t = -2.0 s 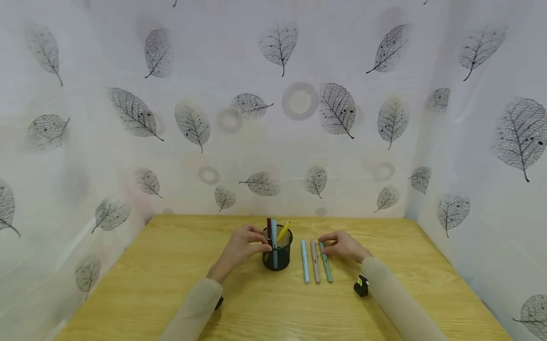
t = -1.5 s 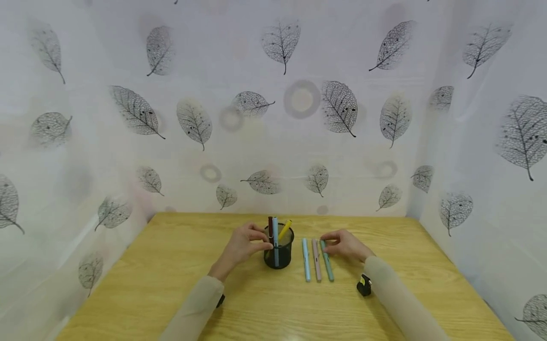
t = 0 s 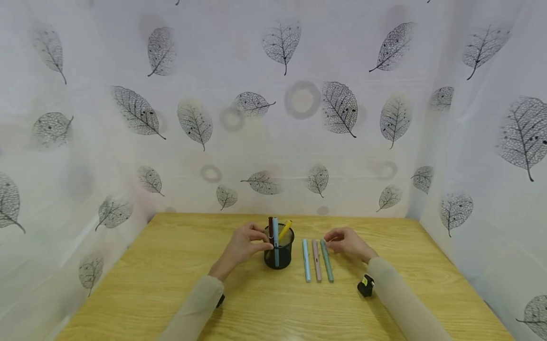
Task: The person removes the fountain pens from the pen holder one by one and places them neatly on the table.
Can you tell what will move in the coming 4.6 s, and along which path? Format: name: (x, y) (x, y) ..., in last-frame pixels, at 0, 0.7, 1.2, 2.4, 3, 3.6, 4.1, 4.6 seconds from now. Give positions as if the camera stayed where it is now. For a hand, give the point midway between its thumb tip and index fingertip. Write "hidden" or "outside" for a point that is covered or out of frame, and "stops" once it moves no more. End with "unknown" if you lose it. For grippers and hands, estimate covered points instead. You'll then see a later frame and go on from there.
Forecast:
yellow fountain pen: (281, 236) (281, 236) (281, 236) (281, 236) (282, 236) (284, 235) (288, 229) (293, 227)
right hand: (326, 243) (317, 235) (303, 232) (291, 222) (288, 224) (289, 224) (294, 214) (299, 211)

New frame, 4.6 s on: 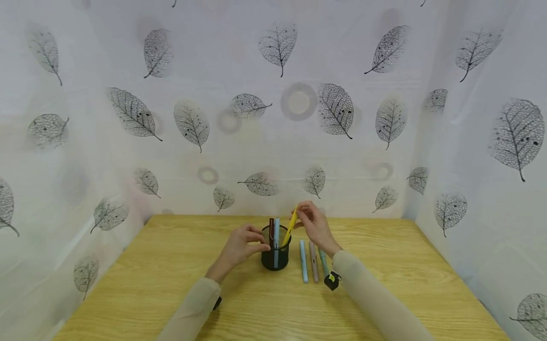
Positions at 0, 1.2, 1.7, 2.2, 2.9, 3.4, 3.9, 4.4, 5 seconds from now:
yellow fountain pen: (290, 228) (303, 225) (308, 233) (316, 240) (325, 252) (331, 256) (334, 259) stops
right hand: (295, 211) (305, 205) (307, 214) (314, 222) (320, 234) (326, 240) (328, 245) stops

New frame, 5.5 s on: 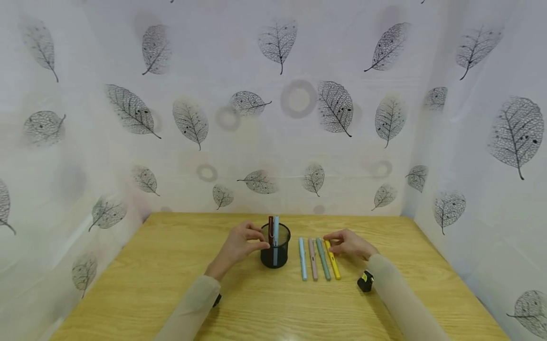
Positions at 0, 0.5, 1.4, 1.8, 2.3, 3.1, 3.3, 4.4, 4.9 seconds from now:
right hand: (326, 245) (326, 244) (324, 234) (316, 230) (302, 232) (286, 226) (285, 224) (276, 224) (276, 223)

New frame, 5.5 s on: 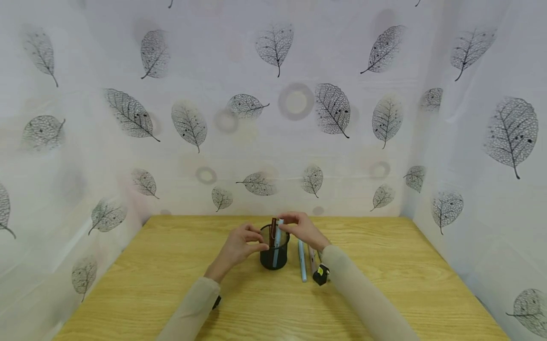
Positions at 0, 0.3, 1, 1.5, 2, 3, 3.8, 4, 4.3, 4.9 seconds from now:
light blue fountain pen: (278, 242) (278, 241) (283, 234) (288, 228) (296, 225) (313, 235) (329, 242) (331, 244) (335, 248) (340, 252)
right hand: (277, 222) (279, 223) (287, 216) (294, 204) (303, 200) (309, 212) (320, 221) (321, 224) (325, 227) (330, 234)

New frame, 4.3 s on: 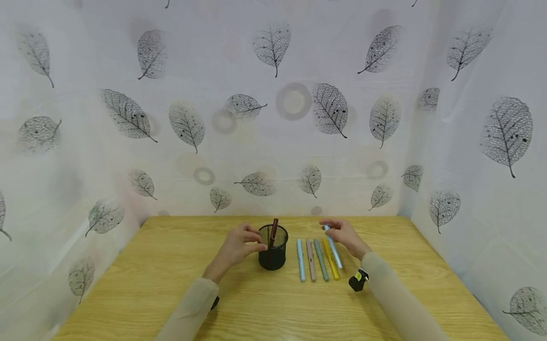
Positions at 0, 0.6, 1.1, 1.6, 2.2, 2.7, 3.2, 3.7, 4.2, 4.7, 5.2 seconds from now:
light blue fountain pen: (333, 247) (336, 253) (335, 258) (338, 260) (338, 261) (336, 261) (337, 255) stops
right hand: (323, 227) (328, 234) (330, 240) (332, 243) (332, 243) (332, 242) (333, 235) (319, 233) (308, 231) (300, 231) (289, 229)

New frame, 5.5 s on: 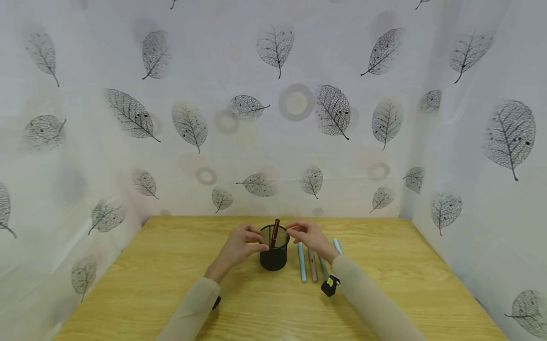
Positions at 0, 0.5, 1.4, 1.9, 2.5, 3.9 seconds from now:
dark red fountain pen: (273, 238) (273, 238) (274, 237) (282, 232) (284, 234) (289, 231)
right hand: (285, 229) (278, 230) (272, 230) (279, 221) (284, 217) (295, 208)

